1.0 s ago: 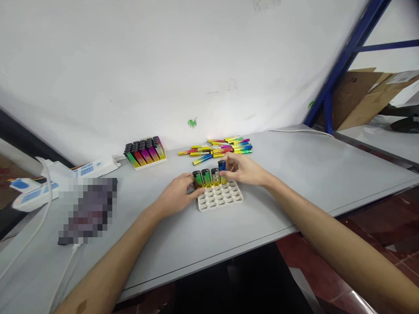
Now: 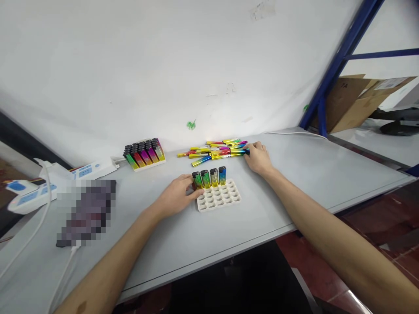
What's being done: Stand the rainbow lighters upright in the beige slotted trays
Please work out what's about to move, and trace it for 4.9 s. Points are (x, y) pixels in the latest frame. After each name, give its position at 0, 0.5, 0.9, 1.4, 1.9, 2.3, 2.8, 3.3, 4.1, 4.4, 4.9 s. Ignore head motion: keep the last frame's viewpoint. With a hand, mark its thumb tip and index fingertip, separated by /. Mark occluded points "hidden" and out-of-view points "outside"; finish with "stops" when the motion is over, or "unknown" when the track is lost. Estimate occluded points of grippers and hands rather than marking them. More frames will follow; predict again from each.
blue and gold lighter: (242, 151) (240, 143) (234, 156) (236, 157) (235, 156) (230, 162) (229, 171) stops
green and gold lighter: (244, 152) (244, 152) (244, 152) (244, 152) (244, 152) (244, 152) (244, 152) (244, 152) (242, 152) (241, 149) (236, 156)
right hand: (247, 155)/(244, 149) (235, 142)/(240, 146) (232, 145)/(230, 157) (235, 147)/(237, 162) (235, 145)/(234, 161) (225, 152)/(229, 156) (227, 171)/(227, 164) (233, 158)/(232, 165) (244, 154)/(247, 153) (236, 142)/(242, 146) (234, 147)/(236, 161)

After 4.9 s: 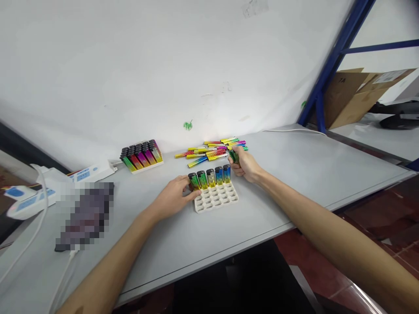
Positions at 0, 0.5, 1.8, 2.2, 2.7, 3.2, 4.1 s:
green and gold lighter: (233, 155) (235, 155) (197, 184) (197, 185) (197, 185) (193, 186) (193, 186)
blue and gold lighter: (197, 161) (197, 161) (197, 161) (197, 161) (197, 161) (197, 161) (215, 155)
left hand: (202, 191)/(192, 194) (201, 191)/(192, 194) (209, 205)/(200, 195) (207, 196)/(201, 195) (206, 193)/(195, 196) (202, 195)/(190, 195) (203, 198)/(192, 197)
right hand: (231, 146)/(233, 160) (233, 144)/(234, 159) (203, 191)/(206, 184) (203, 188)/(204, 182) (202, 184)/(218, 191) (225, 151)/(225, 159) (219, 154)/(224, 153)

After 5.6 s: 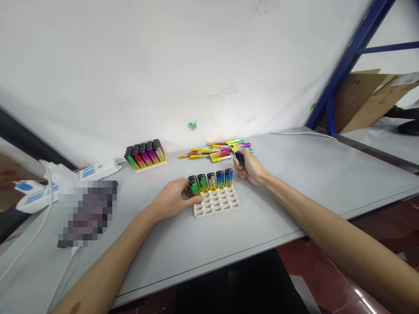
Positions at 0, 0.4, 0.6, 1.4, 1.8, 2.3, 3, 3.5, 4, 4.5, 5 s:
blue and gold lighter: (240, 158) (240, 158) (240, 157) (212, 177) (205, 184) stops
red and gold lighter: (221, 158) (221, 158) (221, 158) (221, 158) (221, 158) (221, 158) (221, 159) (234, 155) (239, 156) stops
left hand: (205, 197)/(190, 196) (205, 198)/(192, 196) (205, 197)/(193, 195) (206, 198)/(198, 194) (206, 198)/(196, 195) (209, 193)/(199, 188) (210, 194)/(195, 190) stops
right hand: (237, 148)/(241, 163) (237, 147)/(239, 162) (237, 147)/(239, 162) (214, 178)/(217, 171) (207, 192)/(208, 183) (231, 156)/(228, 159) (227, 160)/(225, 157) (232, 145)/(233, 154) (238, 147)/(242, 162) (239, 146)/(242, 161) (234, 144)/(236, 155)

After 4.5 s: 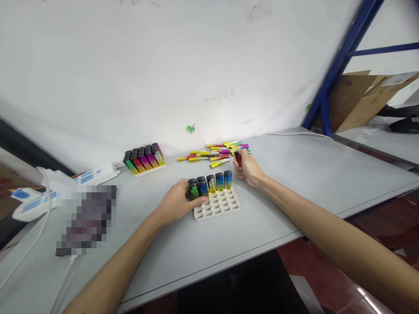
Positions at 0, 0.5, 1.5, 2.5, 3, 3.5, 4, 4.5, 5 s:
red and gold lighter: (238, 158) (238, 157) (212, 186) stops
silver and gold lighter: (219, 162) (219, 162) (219, 162) (219, 162) (219, 163) (229, 158) (241, 156) stops
right hand: (236, 148)/(240, 163) (232, 146)/(234, 157) (211, 191)/(213, 180) (218, 176)/(219, 177) (227, 165)/(225, 158) (231, 156)/(235, 157) (239, 143)/(241, 161) (242, 143)/(246, 160) (240, 146)/(241, 164)

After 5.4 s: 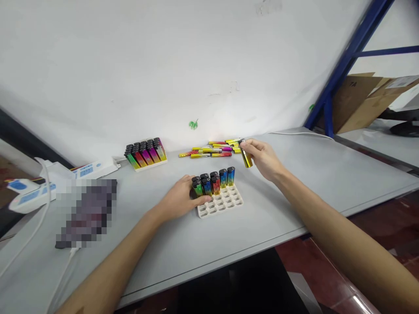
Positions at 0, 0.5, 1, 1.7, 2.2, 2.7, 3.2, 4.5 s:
silver and gold lighter: (246, 154) (228, 178) (224, 182) stops
red and gold lighter: (222, 154) (222, 154) (222, 154) (222, 154) (235, 153) (247, 147) (247, 153) (259, 169)
left hand: (213, 196)/(204, 190) (213, 196)/(206, 189) (212, 196)/(207, 187) (211, 197)/(202, 194) (210, 199)/(204, 194) (205, 201)/(204, 186) (205, 215)/(186, 195) (209, 214)/(193, 193)
right hand: (242, 143)/(245, 152) (227, 178)/(230, 170) (228, 168)/(230, 166) (231, 160)/(230, 152) (237, 150)/(241, 153) (247, 139)/(243, 160) (245, 146)/(247, 162) (256, 160)/(258, 177)

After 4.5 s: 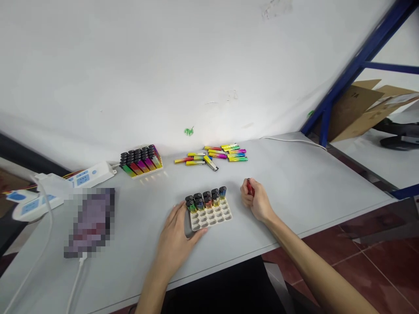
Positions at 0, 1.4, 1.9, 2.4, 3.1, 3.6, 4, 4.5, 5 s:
red and gold lighter: (249, 187) (227, 198) stops
silver and gold lighter: (211, 163) (211, 163) (211, 163) (232, 170) (240, 170) (244, 172) (243, 172) stops
right hand: (248, 178)/(248, 193) (227, 200)/(228, 195) (225, 173)/(224, 174) (234, 162)/(235, 164) (236, 164)/(239, 164) (245, 164)/(244, 179) (244, 161)/(242, 179) (245, 161)/(239, 177) (240, 166)/(242, 168)

